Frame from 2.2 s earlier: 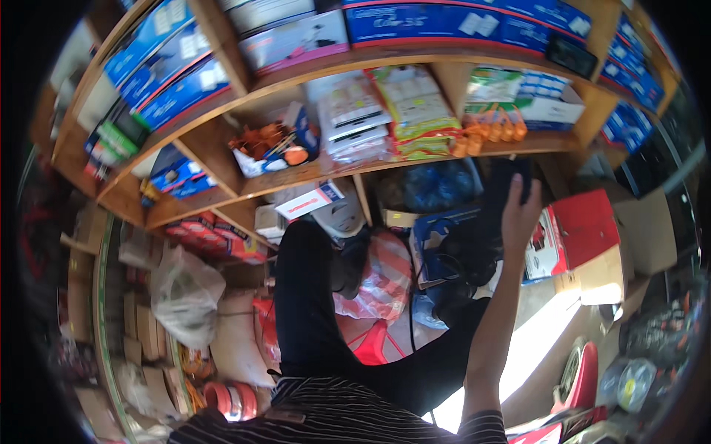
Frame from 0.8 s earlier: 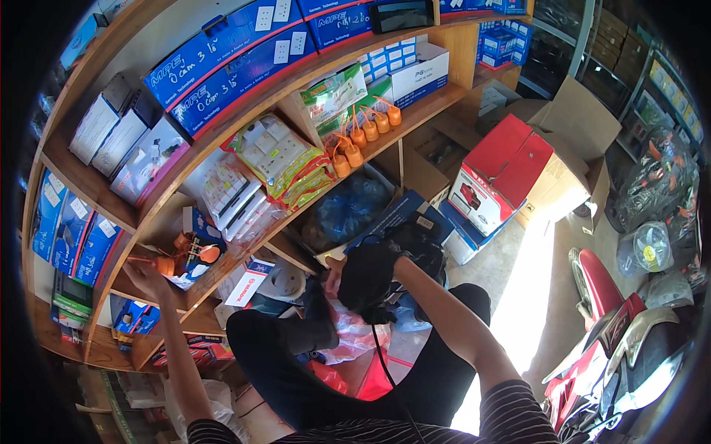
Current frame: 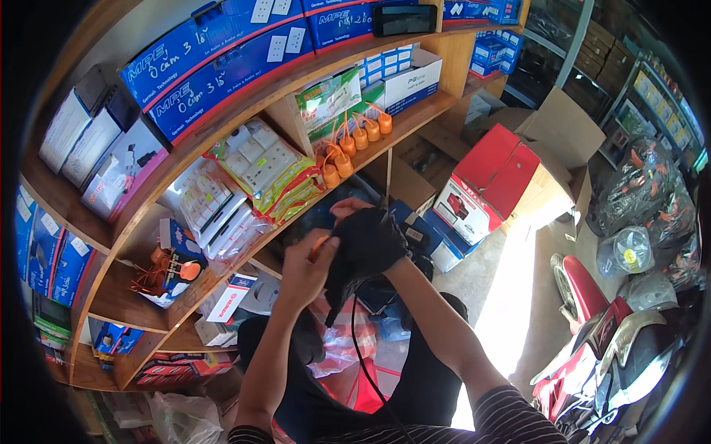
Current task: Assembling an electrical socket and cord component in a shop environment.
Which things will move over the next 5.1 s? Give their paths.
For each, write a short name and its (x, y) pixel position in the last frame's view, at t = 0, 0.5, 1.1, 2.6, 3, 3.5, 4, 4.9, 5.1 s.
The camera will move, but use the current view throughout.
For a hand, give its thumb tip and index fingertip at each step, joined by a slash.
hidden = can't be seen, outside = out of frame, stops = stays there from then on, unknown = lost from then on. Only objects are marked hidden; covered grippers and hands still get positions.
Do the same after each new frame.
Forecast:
black cloth: (362, 246) (355, 259) (343, 272) (353, 236) (348, 241) (358, 240) (353, 236) (348, 248) (357, 245)
orange lamp socket with wires: (319, 244) (295, 227) (296, 259) (304, 232) (306, 234) (319, 232) (303, 228) (306, 235) (307, 238)
left hand: (338, 244)/(333, 242) (305, 218)/(307, 219) (298, 218)/(291, 210) (317, 233)/(308, 229) (294, 221)/(322, 237) (323, 229)/(328, 237) (317, 228)/(304, 223) (322, 236)/(300, 221) (322, 236)/(310, 226)
right hand: (341, 211)/(336, 211) (355, 236)/(353, 227) (307, 268)/(305, 259) (326, 235)/(334, 212) (316, 233)/(312, 222) (333, 219)/(330, 213) (315, 232)/(317, 214) (330, 233)/(320, 222) (334, 235)/(328, 224)

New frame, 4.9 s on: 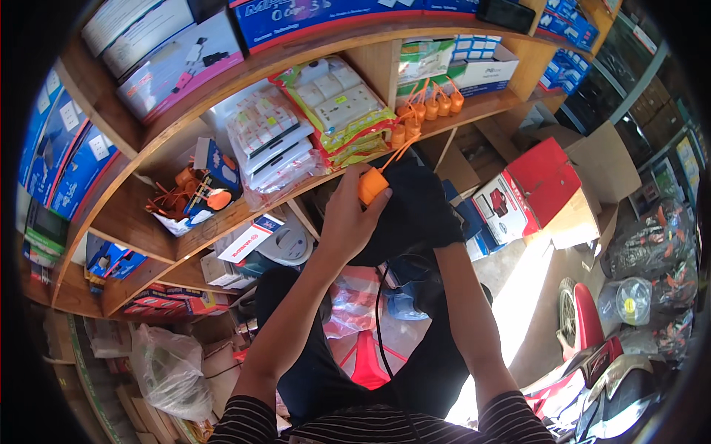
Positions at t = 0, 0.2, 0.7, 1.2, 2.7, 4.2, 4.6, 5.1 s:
left hand: (388, 192)/(367, 170) (391, 191)/(377, 178) (372, 174)/(383, 197) (388, 188)/(373, 166) (367, 172)/(375, 181) (350, 168)/(364, 171) (365, 178)/(371, 178) (349, 164)/(362, 163)
right hand: (394, 190)/(386, 177) (397, 194)/(393, 182) (392, 188)/(390, 180) (391, 185)/(388, 174) (393, 192)/(394, 170) (379, 179)/(376, 174) (375, 185)/(376, 178) (370, 186)/(374, 164)

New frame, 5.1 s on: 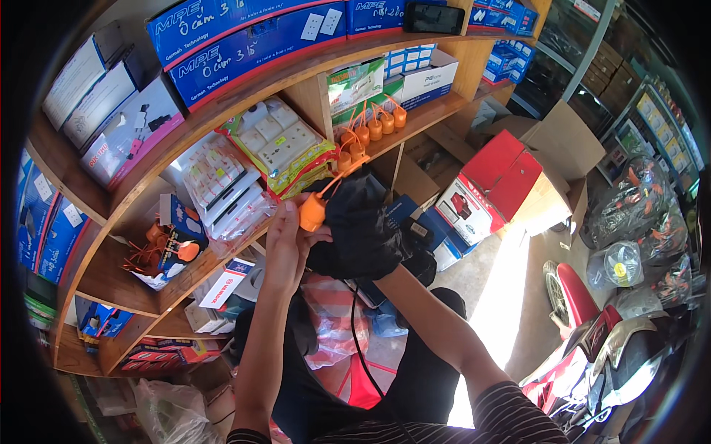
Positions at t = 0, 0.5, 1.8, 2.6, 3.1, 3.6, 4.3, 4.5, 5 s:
black cloth: (358, 225) (361, 230) (361, 224) (365, 222) (354, 237) (362, 227) (355, 232) (353, 237) (334, 255)
orange lamp socket with wires: (312, 212) (317, 212) (300, 219) (317, 231) (311, 232) (315, 219) (326, 219) (326, 219) (297, 215)
left hand: (295, 203)/(309, 199) (319, 210)/(313, 206) (287, 204)/(308, 214) (312, 207)/(324, 223) (300, 205)/(320, 212) (326, 226)/(315, 196) (330, 232)/(327, 201) (333, 233)/(321, 200) (312, 223)/(297, 197)
right hand: (319, 220)/(318, 199) (332, 212)/(327, 204) (336, 201)/(335, 200) (334, 204)/(339, 196) (324, 226)/(319, 229) (333, 220)/(328, 206) (328, 224)/(320, 201) (327, 223)/(318, 201) (308, 245)/(299, 222)

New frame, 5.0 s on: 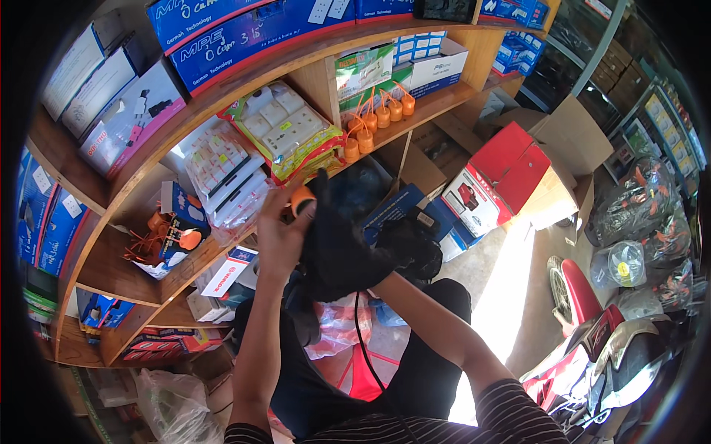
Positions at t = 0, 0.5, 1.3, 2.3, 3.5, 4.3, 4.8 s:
black cloth: (339, 244) (356, 228) (366, 217) (360, 215) (362, 219) (365, 222) (371, 215)
orange lamp socket with wires: (302, 202) (324, 213) (336, 201) (330, 194) (320, 206) (326, 198) (326, 195)
left hand: (317, 211)/(302, 183) (334, 225)/(323, 191) (334, 200)/(340, 209) (333, 207)/(320, 200) (333, 218)/(324, 195) (338, 212)/(323, 186) (333, 208)/(321, 175)
right hand: (313, 233)/(304, 209) (327, 215)/(317, 193) (337, 204)/(335, 185) (333, 207)/(334, 174) (341, 217)/(332, 179) (338, 212)/(327, 173) (340, 209)/(330, 167)

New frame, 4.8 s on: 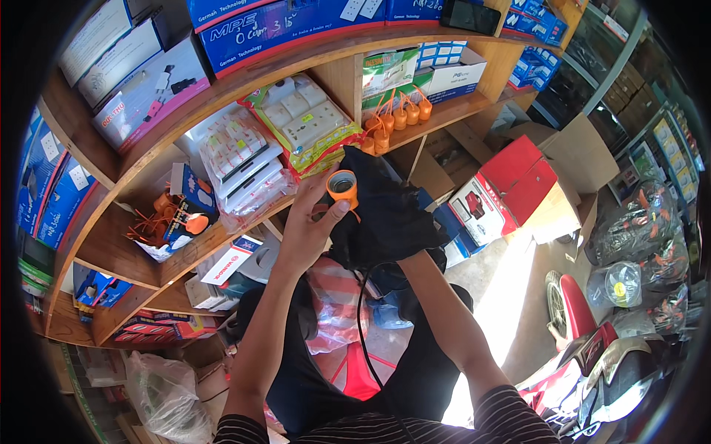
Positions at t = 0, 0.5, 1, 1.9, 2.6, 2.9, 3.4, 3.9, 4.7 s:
black cloth: (387, 213) (382, 218) (399, 204) (364, 217) (359, 216) (367, 212) (367, 229) (365, 228) (361, 220)
orange lamp socket with wires: (343, 190) (337, 197) (349, 210) (332, 198) (327, 202) (333, 199) stops
left hand: (349, 204)/(339, 170) (350, 209)/(340, 173) (359, 216)/(347, 193) (337, 199)/(334, 194) (328, 193)/(330, 192) (343, 206)/(341, 192) (336, 211)/(336, 184) (334, 199)/(336, 183) (325, 187)/(335, 193)
right hand: (356, 205)/(351, 163) (355, 213)/(352, 180) (373, 200)/(375, 176) (348, 226)/(348, 191) (349, 225)/(345, 202) (350, 221)/(348, 206) (351, 227)/(351, 210) (347, 233)/(347, 217) (344, 222)/(343, 207)

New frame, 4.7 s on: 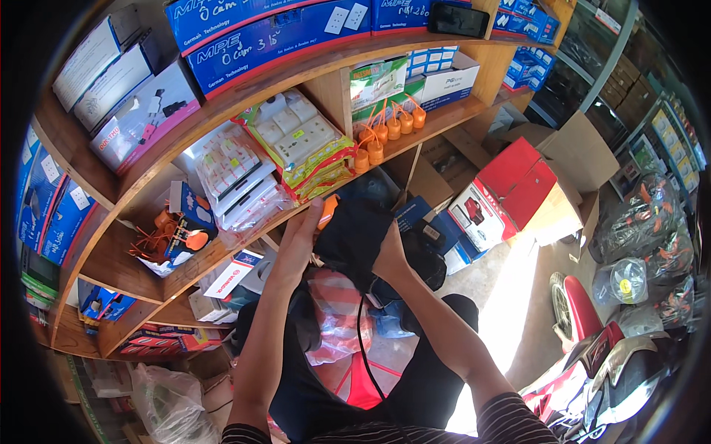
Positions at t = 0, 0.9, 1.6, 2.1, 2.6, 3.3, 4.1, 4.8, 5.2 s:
black cloth: (355, 233) (355, 236) (362, 240) (362, 239) (385, 213) (338, 230) (363, 241) (347, 259) (341, 233)
orange lamp socket with wires: (327, 212) (326, 208) (329, 210) (331, 203) (321, 213) (271, 207) (307, 215) (310, 233) (311, 230)
left hand: (318, 203)/(329, 207) (324, 212)/(327, 205) (332, 223)/(328, 199) (335, 221)/(322, 200) (304, 206)/(326, 216) (260, 194)/(273, 189) (291, 193)/(310, 213) (325, 221)/(321, 232) (311, 209)/(312, 220)
right hand: (339, 236)/(337, 221) (344, 231)/(342, 214) (349, 227)/(345, 210) (343, 228)/(343, 214) (375, 218)/(383, 197) (378, 221)/(380, 195) (347, 217)/(352, 198) (335, 255)/(326, 232) (337, 238)/(337, 215)

